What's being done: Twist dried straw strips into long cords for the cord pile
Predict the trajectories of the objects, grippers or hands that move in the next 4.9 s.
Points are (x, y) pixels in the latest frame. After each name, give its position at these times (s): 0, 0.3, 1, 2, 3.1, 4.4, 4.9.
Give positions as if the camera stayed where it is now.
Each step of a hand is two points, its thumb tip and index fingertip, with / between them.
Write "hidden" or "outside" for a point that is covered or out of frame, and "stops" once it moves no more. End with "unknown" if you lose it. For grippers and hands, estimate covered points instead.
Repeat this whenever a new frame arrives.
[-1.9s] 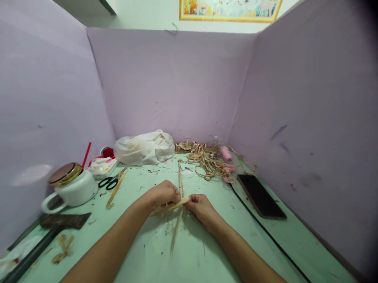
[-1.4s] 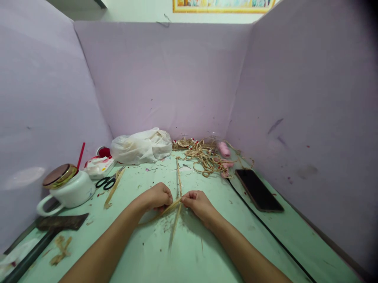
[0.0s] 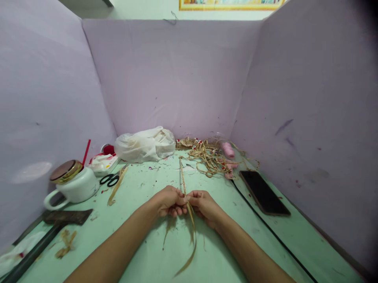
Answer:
long dried straw strip: (118, 184) (118, 184) (118, 184) (118, 184) (118, 184) hidden (122, 175)
left hand: (190, 202)/(186, 203) (185, 203)/(183, 206) (185, 204)/(181, 202) (181, 203)/(180, 206) (180, 205)/(180, 207) unknown
right hand: (183, 200)/(186, 202) (183, 199)/(185, 204) (187, 203)/(188, 203) (185, 201)/(187, 204) (179, 201)/(180, 206) (179, 201)/(184, 206) (179, 201)/(183, 205)

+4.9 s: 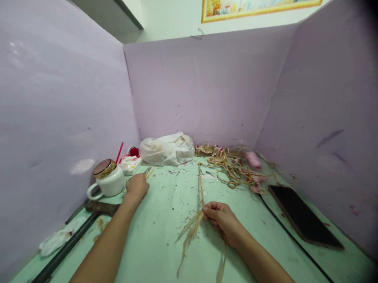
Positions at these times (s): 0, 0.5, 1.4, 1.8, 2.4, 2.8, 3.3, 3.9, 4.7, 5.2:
long dried straw strip: (146, 177) (151, 185) (161, 202) (159, 200) (155, 194) stops
dried straw strip: hidden hidden hidden (171, 175) (190, 231) (186, 239) (186, 234) (205, 244) (216, 251) (221, 253)

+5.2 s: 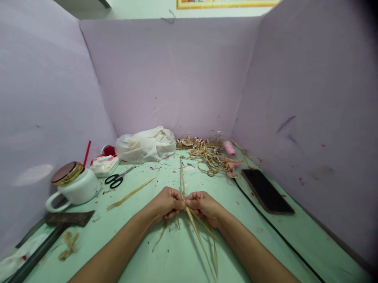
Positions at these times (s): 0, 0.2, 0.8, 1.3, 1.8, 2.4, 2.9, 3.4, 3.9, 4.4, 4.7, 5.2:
dried straw strip: (200, 238) (212, 234) (207, 241) hidden hidden hidden hidden hidden hidden hidden hidden hidden
right hand: (184, 204)/(187, 205) (185, 205)/(187, 206) (191, 210)/(191, 213) (182, 216)/(184, 222) (182, 206)/(186, 211) (185, 207)/(185, 208) (182, 204)/(186, 209) (189, 209)/(189, 214) (185, 207)/(187, 214) (185, 204)/(183, 203) (181, 207)/(180, 208) (184, 209)/(186, 210)

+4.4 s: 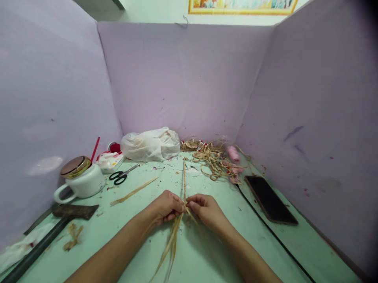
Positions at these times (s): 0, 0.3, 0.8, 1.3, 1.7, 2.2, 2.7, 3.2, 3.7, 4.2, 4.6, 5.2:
left hand: (184, 210)/(183, 211) (184, 211)/(182, 213) (182, 218)/(181, 224) (185, 205)/(182, 214) (185, 215)/(184, 217) (186, 215)/(184, 218) (189, 212)/(185, 214) (182, 220)/(180, 226) (185, 208)/(183, 217) (186, 217)/(182, 218) (186, 216)/(183, 219) (185, 218)/(185, 222)
right hand: (188, 205)/(186, 204) (184, 208)/(182, 209) (187, 210)/(189, 211) (186, 211)/(188, 214) (189, 214)/(187, 214) (192, 219)/(189, 223) (192, 203)/(191, 209) (189, 215)/(188, 217) (188, 213)/(190, 216) (191, 216)/(189, 217) (191, 224)/(188, 229) (186, 214)/(187, 219)

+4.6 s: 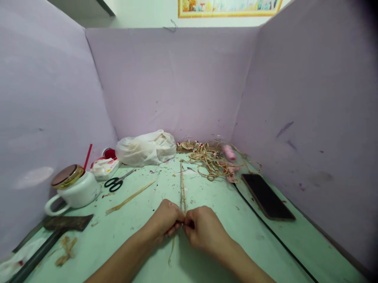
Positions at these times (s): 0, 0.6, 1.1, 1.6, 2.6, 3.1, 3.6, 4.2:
left hand: (183, 220)/(180, 223) (181, 222)/(182, 226) (179, 225)/(177, 233) (182, 212)/(180, 222) (180, 224)/(177, 226) (178, 223)/(177, 224) (172, 228)/(171, 233) (173, 211)/(172, 217)
right hand: (188, 228)/(186, 232) (183, 218)/(185, 223) (186, 221)/(185, 224) (181, 219)/(183, 222) (186, 234)/(183, 240) (177, 220)/(181, 223) (181, 223)/(183, 225) (181, 222)/(183, 224)

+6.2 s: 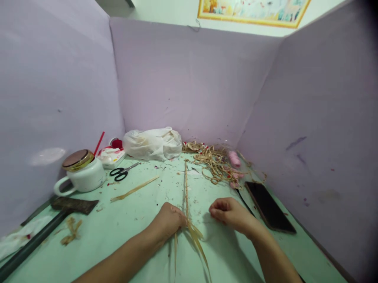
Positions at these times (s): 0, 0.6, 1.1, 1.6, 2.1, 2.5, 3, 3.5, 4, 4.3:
long dried straw strip: (135, 189) (140, 189) (213, 197) (199, 221) (209, 236) (213, 238) (229, 258) (208, 262) (201, 259) (200, 259)
right hand: (211, 214)/(211, 216) (152, 181)/(154, 182) (190, 181)/(191, 179) (195, 219)/(194, 216) (194, 221)/(194, 223) (195, 219)/(194, 221) (195, 223)/(194, 227) (192, 225)/(193, 230) (190, 216)/(192, 215) (189, 219)/(196, 221)

